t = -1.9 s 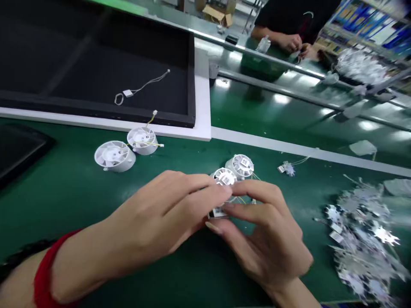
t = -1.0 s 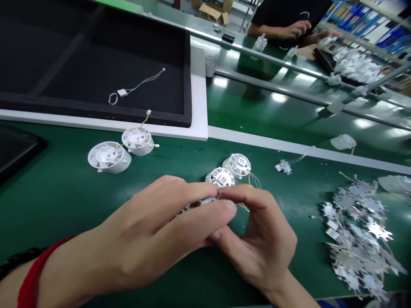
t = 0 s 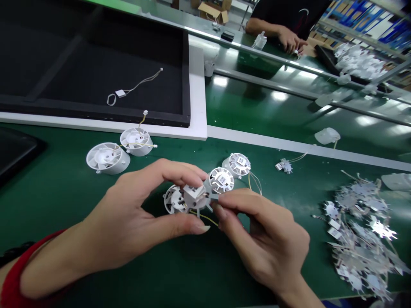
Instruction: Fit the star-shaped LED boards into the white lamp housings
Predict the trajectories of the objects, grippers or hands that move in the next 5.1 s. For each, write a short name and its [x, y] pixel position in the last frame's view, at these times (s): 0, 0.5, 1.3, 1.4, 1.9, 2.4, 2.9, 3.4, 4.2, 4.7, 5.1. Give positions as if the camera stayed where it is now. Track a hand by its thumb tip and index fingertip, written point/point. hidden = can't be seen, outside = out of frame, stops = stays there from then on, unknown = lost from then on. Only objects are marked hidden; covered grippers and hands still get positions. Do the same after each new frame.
star-shaped LED board: [198, 198] [196, 191] [203, 207] [204, 208] [203, 210] [193, 208] [188, 207] [182, 201] stops
left hand: [210, 225]/[201, 189] [209, 213]/[211, 176] [207, 218]/[209, 206] [210, 223]/[209, 206] [207, 227]/[207, 206] [192, 222]/[206, 200] [187, 209]/[196, 204] [179, 213]/[188, 191] [175, 210]/[195, 194] unknown
right hand: [217, 206]/[211, 207] [228, 214]/[211, 203] [207, 209]/[207, 217] [213, 208]/[204, 219] [205, 226]/[213, 235] [194, 216]/[191, 219] [195, 207]/[193, 217] [193, 202]/[195, 217] [194, 210]/[193, 218] [192, 210]/[194, 219] [192, 214]/[190, 220]

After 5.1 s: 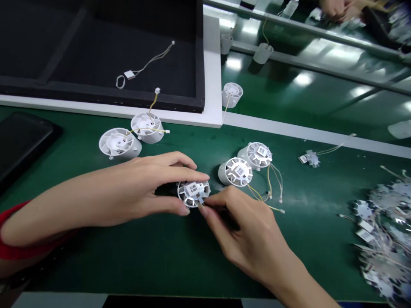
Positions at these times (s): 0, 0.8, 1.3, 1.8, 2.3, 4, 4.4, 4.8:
star-shaped LED board: [194, 190] [201, 187] [203, 185] [197, 185] [196, 149] [205, 126] stops
white lamp housing: [193, 193] [203, 197] [205, 194] [198, 187] [197, 153] [205, 131] stops
white lamp housing with LED board: [236, 173] [236, 173] [236, 173] [236, 173] [236, 172] [224, 150] stops
white lamp housing with LED board: [256, 156] [256, 156] [256, 156] [256, 156] [257, 155] [237, 131] stops
white lamp housing: [147, 127] [147, 127] [147, 127] [147, 127] [147, 127] hidden hidden [213, 220]
star-shaped LED board: [310, 158] [310, 158] [310, 158] [310, 158] [310, 158] [324, 157] [331, 151] [294, 240]
left hand: [190, 205]/[209, 184] [218, 204]/[217, 187] [213, 203]/[218, 192] [203, 200]/[217, 182] [191, 162]/[195, 134] unknown
right hand: [207, 206]/[204, 211] [226, 203]/[220, 206] [233, 203]/[220, 206] [218, 200]/[214, 205] [236, 180]/[260, 142] [326, 151]/[328, 167] [349, 126]/[337, 142] [263, 240]/[283, 238]

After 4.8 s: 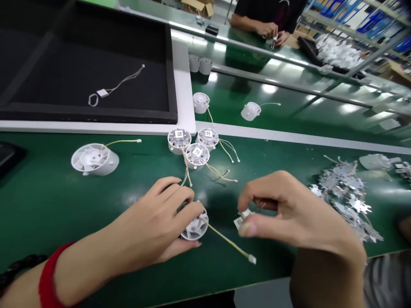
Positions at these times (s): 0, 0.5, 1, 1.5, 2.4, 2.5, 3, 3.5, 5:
star-shaped LED board: [243, 220] [215, 224] [221, 215] [237, 193] [207, 215] [203, 207] [200, 196] [203, 199] [192, 186]
left hand: [194, 230]/[197, 214] [203, 222]/[201, 214] [196, 223]/[204, 218] [190, 222]/[206, 217] [210, 238]/[208, 168] [204, 224]/[207, 171] [198, 204]/[200, 188] [198, 212]/[196, 200] [196, 186]/[196, 171]
right hand: [224, 226]/[246, 223] [209, 230]/[249, 240] [220, 212]/[246, 222] [234, 177]/[259, 202] [232, 213]/[234, 205] [229, 204]/[229, 199] [208, 196]/[201, 186] [202, 211]/[196, 185] [206, 192]/[203, 200]

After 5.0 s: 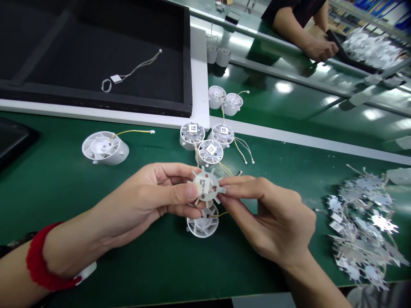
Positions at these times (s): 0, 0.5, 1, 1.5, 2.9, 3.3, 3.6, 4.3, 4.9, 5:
star-shaped LED board: [207, 186] [204, 183] [209, 193] [209, 192] [213, 196] [210, 195] [208, 192] [224, 193] [205, 221] [205, 220]
left hand: [216, 187]/[214, 170] [214, 186]/[207, 172] [218, 197]/[212, 187] [216, 214]/[207, 189] [216, 216]/[221, 194] [215, 205]/[222, 194] [209, 198]/[213, 202] [204, 202]/[211, 179] [210, 241]/[202, 218] [210, 237]/[202, 218]
right hand: [221, 194]/[219, 203] [218, 192]/[217, 193] [214, 192]/[216, 207] [210, 197]/[212, 209] [213, 200]/[219, 216] [214, 199]/[218, 214] [217, 200]/[211, 212] [228, 197]/[236, 218] [213, 218]/[232, 239] [214, 217]/[234, 238]

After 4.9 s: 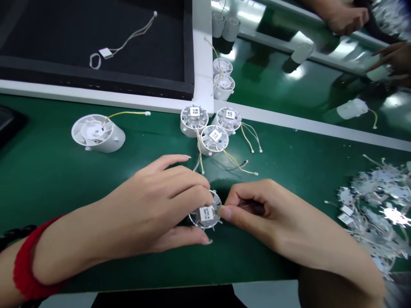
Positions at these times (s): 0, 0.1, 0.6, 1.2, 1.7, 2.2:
left hand: [211, 233]/[204, 209] [211, 229]/[204, 209] [207, 221]/[211, 202] [202, 220]/[214, 204] [201, 216]/[214, 204] [203, 224]/[218, 200]
right hand: [215, 209]/[236, 231] [216, 208]/[237, 230] [216, 208]/[239, 231] [216, 207]/[240, 228] [225, 205]/[231, 222] [224, 205]/[231, 221]

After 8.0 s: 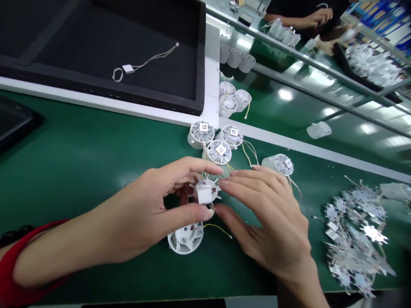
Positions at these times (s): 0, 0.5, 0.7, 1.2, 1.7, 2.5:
left hand: [210, 206]/[224, 176] [216, 213]/[212, 201] [218, 214]/[201, 203] [211, 182]/[201, 196] [214, 185]/[213, 190] [209, 181]/[220, 180]
right hand: [219, 199]/[216, 190] [213, 203]/[220, 206] [218, 203]/[218, 210] [219, 199]/[214, 207] [212, 199]/[217, 207] [215, 208]/[214, 207]

